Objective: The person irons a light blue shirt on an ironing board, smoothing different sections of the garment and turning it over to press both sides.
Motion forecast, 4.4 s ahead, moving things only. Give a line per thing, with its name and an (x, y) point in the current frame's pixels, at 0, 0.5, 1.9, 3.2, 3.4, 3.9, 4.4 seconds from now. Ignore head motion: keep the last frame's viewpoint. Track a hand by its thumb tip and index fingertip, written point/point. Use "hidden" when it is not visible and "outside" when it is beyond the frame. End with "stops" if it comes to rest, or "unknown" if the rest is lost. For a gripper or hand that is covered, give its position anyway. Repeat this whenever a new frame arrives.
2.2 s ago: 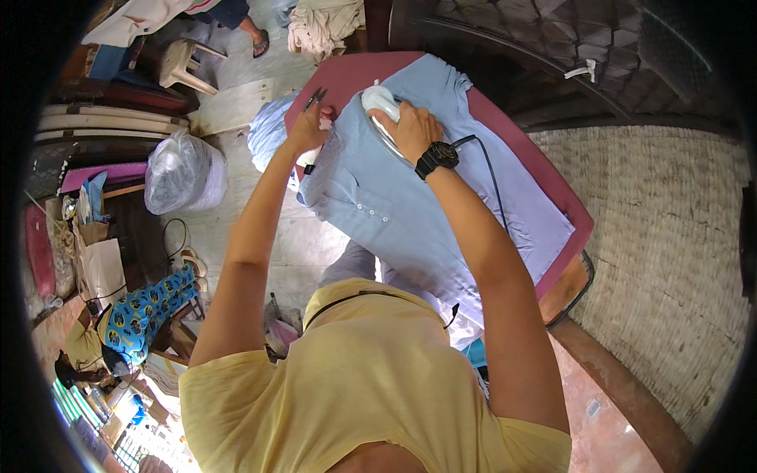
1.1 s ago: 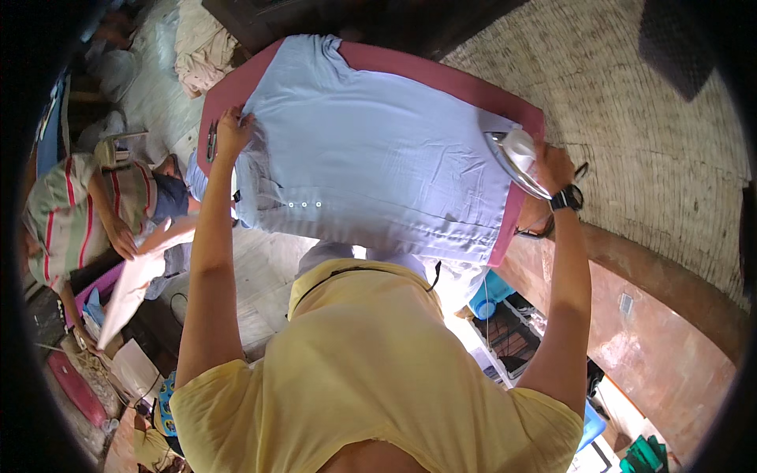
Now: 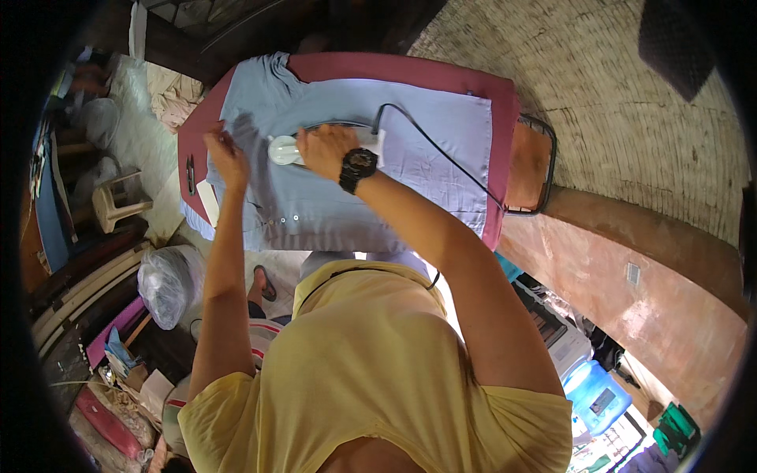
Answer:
white electric iron: (319, 147) (438, 155) (492, 205) (490, 165) (490, 151) (492, 159) (486, 214)
light blue shirt: (349, 189) (354, 165) (354, 165) (385, 169) (392, 168) (406, 164) (408, 167)
left hand: (231, 138)/(229, 124) (320, 149)/(319, 125) (462, 104)/(465, 88) (480, 98)/(471, 92) (476, 89)/(470, 86) (479, 91)/(470, 84) (472, 105)/(466, 90)
right hand: (303, 134)/(319, 151) (438, 153)/(444, 156) (497, 202)/(503, 198) (489, 152)/(496, 166) (489, 140)/(499, 159) (501, 148)/(501, 156) (481, 213)/(489, 220)

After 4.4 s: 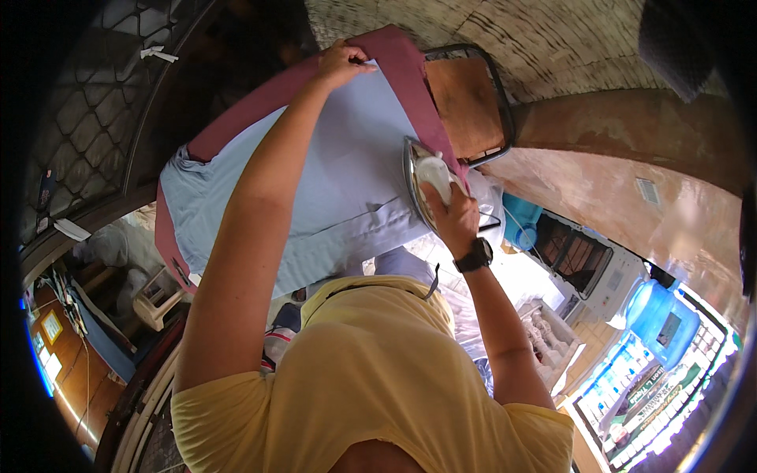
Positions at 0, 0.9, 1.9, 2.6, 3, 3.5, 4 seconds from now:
white electric iron: (434, 186) (299, 123) (202, 229) (194, 235) (193, 248) (194, 250) (202, 263)
light blue shirt: (325, 183) (281, 207) (258, 230) (254, 235) (250, 244) (248, 247) (261, 247)
left hand: (376, 73)/(363, 62) (214, 170)/(208, 160) (184, 230)/(177, 225) (207, 254)/(200, 257) (204, 269)/(200, 282) (202, 278)/(197, 288) (202, 261)/(202, 263)
right hand: (425, 189)/(444, 190) (283, 143)/(299, 110) (193, 247)/(205, 214) (184, 254)/(195, 225) (185, 265)/(193, 235) (185, 266)/(194, 237) (196, 278)/(204, 250)

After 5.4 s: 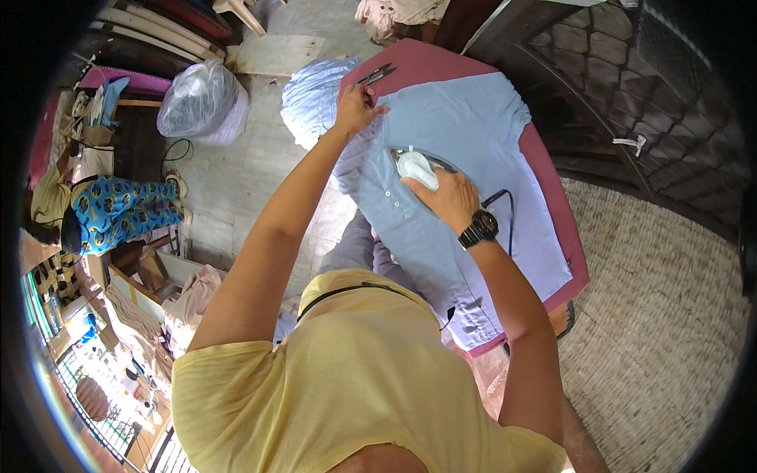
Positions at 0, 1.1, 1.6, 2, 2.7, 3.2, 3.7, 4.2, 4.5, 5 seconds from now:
white electric iron: (428, 180) (436, 143) (511, 190) (438, 188) (476, 248) (497, 291) (483, 271) (474, 249) (513, 274) (510, 207)
light blue shirt: (442, 195) (439, 211) (443, 199) (435, 227) (473, 217) stops
left hand: (386, 110)/(371, 96) (383, 112)/(374, 96) (382, 108)/(372, 94) (379, 103)/(371, 90) (460, 188)/(475, 175) (464, 197)/(480, 181) unknown
right hand: (405, 176)/(429, 171) (420, 116)/(439, 132) (499, 180)/(509, 177) (421, 191)/(436, 187) (486, 246)/(482, 252) (511, 295)/(506, 299) (493, 277)/(490, 281) (484, 248)/(475, 255) (522, 272)/(517, 279) (533, 207)/(516, 218)

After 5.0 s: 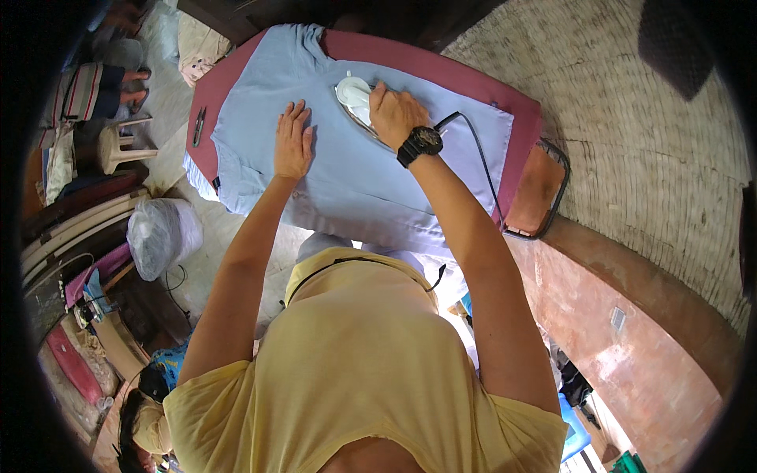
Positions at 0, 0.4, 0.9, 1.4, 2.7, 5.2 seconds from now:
white electric iron: (369, 110) (496, 171) (505, 178) (515, 170) (542, 185) (542, 185)
light blue shirt: (357, 148) (357, 148) (357, 148) (357, 148) (356, 143) (429, 230)
left hand: (308, 128)/(307, 111) (357, 129)/(357, 109) (404, 137)/(409, 114) (403, 130)/(407, 110) (462, 256)/(455, 251) unknown
right hand: (381, 90)/(388, 113) (511, 154)/(507, 166) (520, 150)/(522, 153) (535, 154)/(539, 159) (487, 118)/(498, 106) (714, 361)/(723, 331)

